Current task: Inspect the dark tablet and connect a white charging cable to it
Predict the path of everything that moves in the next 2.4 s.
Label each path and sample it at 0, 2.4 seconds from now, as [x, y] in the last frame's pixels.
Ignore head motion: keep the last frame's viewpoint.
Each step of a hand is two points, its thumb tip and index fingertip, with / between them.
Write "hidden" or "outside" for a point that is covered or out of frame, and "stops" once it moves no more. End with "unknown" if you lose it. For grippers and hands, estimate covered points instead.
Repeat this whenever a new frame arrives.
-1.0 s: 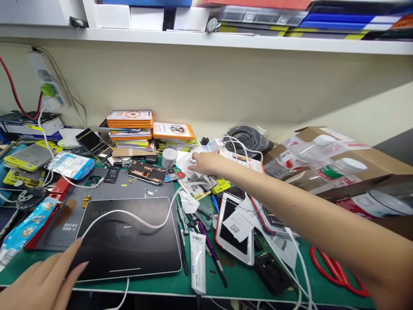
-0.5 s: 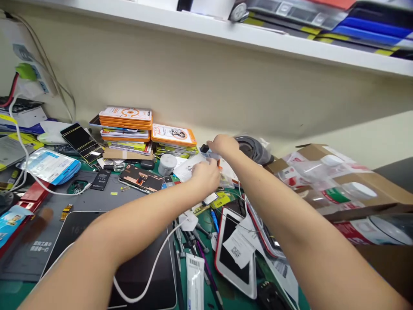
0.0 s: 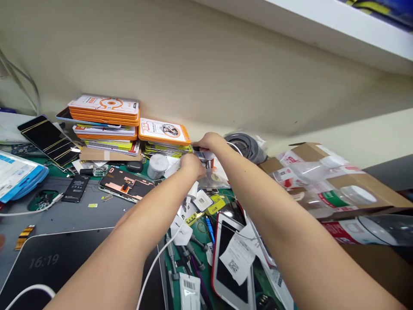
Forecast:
white charging cable: [147, 276] [32, 293]
right hand: [194, 146]/[201, 148] [207, 144]/[214, 144]

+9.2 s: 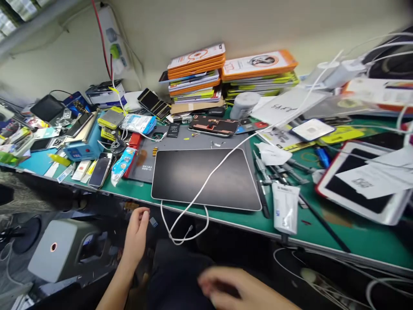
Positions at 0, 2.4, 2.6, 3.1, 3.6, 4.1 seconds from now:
dark tablet: [203, 178] [156, 233] [176, 244] [184, 243] [188, 249] [202, 256]
white charging cable: [190, 205] [257, 262] outside hidden hidden hidden
left hand: [148, 209]/[149, 209] [121, 242]/[124, 236] [128, 245]/[131, 232] [132, 245]/[135, 230] [136, 254]/[135, 235] [154, 258]/[153, 238]

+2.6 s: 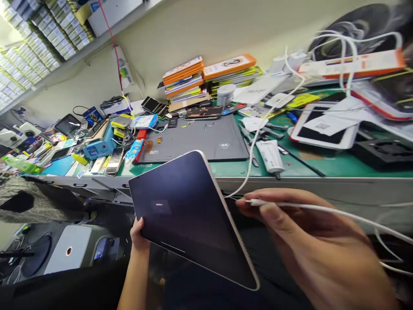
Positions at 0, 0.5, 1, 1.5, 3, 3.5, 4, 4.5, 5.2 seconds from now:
dark tablet: [187, 217] [194, 214] [198, 216] [212, 223] [237, 244] [244, 247] stops
white charging cable: [244, 184] outside outside outside outside [383, 300] [378, 287] [385, 282] [376, 277]
left hand: [143, 217]/[145, 210] [147, 215]/[148, 208] [151, 219]/[149, 209] [168, 223]/[166, 213] [197, 237]/[192, 229] [213, 236]/[209, 230] [210, 235]/[208, 231] stops
right hand: [254, 206]/[256, 200] [265, 209]/[270, 215] [282, 218]/[288, 222] [339, 245]/[338, 250] [356, 271]/[346, 270] [318, 266]/[314, 269] [318, 261]/[310, 267] [340, 273]/[325, 275] [266, 263]/[262, 247]

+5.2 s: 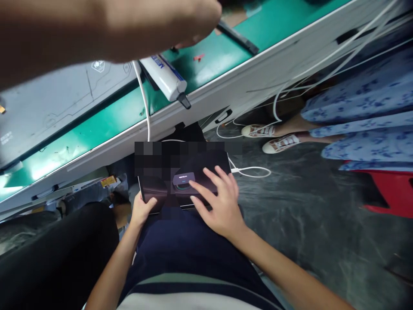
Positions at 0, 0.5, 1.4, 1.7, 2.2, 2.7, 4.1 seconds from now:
dark tablet: [184, 179] [185, 181] [183, 182] [183, 182] [184, 182] [181, 180] [179, 186]
left hand: [154, 190]/[154, 190] [154, 190]/[154, 187] [153, 189]/[154, 187] [153, 189]/[153, 188] [154, 192]/[153, 188] [153, 191]/[153, 187] [155, 198]/[151, 193]
right hand: [195, 195]/[190, 184] [223, 184]/[226, 178] [238, 166]/[229, 170] [233, 163]/[228, 169] [229, 164]/[225, 171] [225, 164]/[219, 167] [241, 165]/[227, 169]

